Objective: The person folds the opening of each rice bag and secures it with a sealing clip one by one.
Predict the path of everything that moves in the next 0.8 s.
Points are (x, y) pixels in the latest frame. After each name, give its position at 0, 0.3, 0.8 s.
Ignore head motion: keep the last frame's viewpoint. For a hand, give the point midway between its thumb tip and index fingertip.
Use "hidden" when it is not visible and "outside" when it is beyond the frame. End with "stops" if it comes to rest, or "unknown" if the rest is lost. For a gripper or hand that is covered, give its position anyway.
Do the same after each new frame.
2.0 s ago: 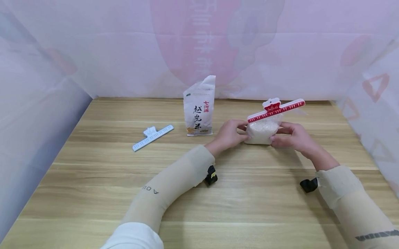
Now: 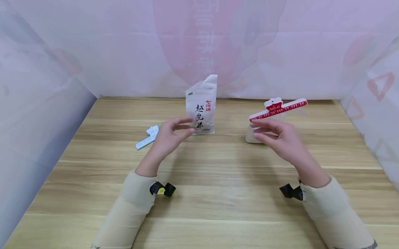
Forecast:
left hand: (189, 125) (180, 118) (181, 111)
right hand: (246, 129) (234, 122) (217, 114)

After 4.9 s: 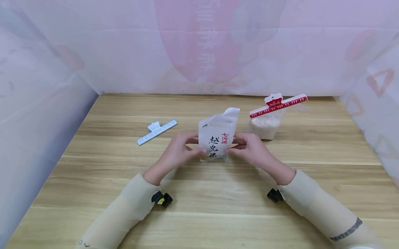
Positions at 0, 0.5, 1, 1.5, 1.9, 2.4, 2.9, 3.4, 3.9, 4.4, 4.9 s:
left hand: (201, 144) (203, 150) (203, 152) (201, 127) (210, 123) (209, 129) (207, 131) (207, 132) (204, 132) (204, 135) (205, 140)
right hand: (220, 144) (223, 152) (223, 151) (226, 127) (220, 120) (219, 124) (217, 127) stops

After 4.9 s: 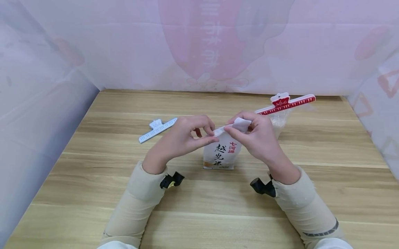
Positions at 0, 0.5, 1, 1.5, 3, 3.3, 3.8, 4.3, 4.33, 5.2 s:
left hand: (209, 140) (214, 133) (217, 133) (210, 137) (205, 140) (205, 140) (200, 139) (165, 128) (163, 127) (149, 121)
right hand: (222, 128) (222, 129) (222, 129) (223, 128) (214, 134) (216, 135) stops

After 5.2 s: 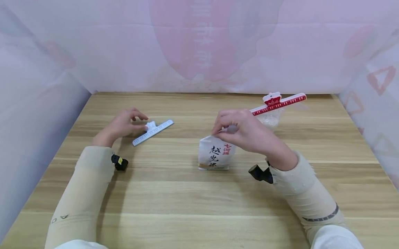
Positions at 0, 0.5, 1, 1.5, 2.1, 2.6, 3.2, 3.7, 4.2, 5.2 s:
blue sealing clip: (152, 131) (152, 132) (153, 133) (153, 134) (154, 130) (157, 128) (169, 134) (175, 142) (179, 142) (183, 143)
left hand: (142, 124) (143, 126) (151, 126) (152, 128) (151, 126) (154, 124) (164, 133) (168, 140) (172, 140) (175, 142)

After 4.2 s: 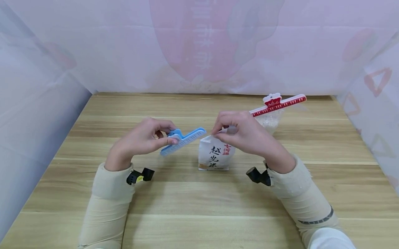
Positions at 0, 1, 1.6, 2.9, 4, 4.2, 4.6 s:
blue sealing clip: (182, 140) (186, 142) (190, 141) (195, 140) (202, 137) (204, 136) (209, 134)
left hand: (173, 140) (176, 142) (181, 143) (185, 141) (193, 138) (196, 137) (199, 135)
right hand: (209, 137) (209, 137) (208, 137) (225, 137) (222, 137) stops

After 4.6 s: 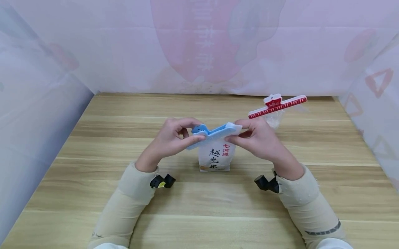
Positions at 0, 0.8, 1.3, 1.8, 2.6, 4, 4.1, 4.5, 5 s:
white printed rice bag: (216, 149) (216, 149) (217, 147) (218, 147) (217, 147) (208, 134) (208, 133) (206, 128) (204, 122)
blue sealing clip: (209, 135) (217, 132) (219, 125) (219, 126) (219, 126) (208, 112) (208, 112) (206, 107) (203, 101)
left hand: (199, 135) (206, 133) (203, 133) (197, 143) (198, 154) (191, 143) (191, 143) (189, 138) (187, 131)
right hand: (220, 137) (221, 136) (219, 139) (221, 148) (218, 154) (210, 141) (209, 140) (207, 135) (204, 129)

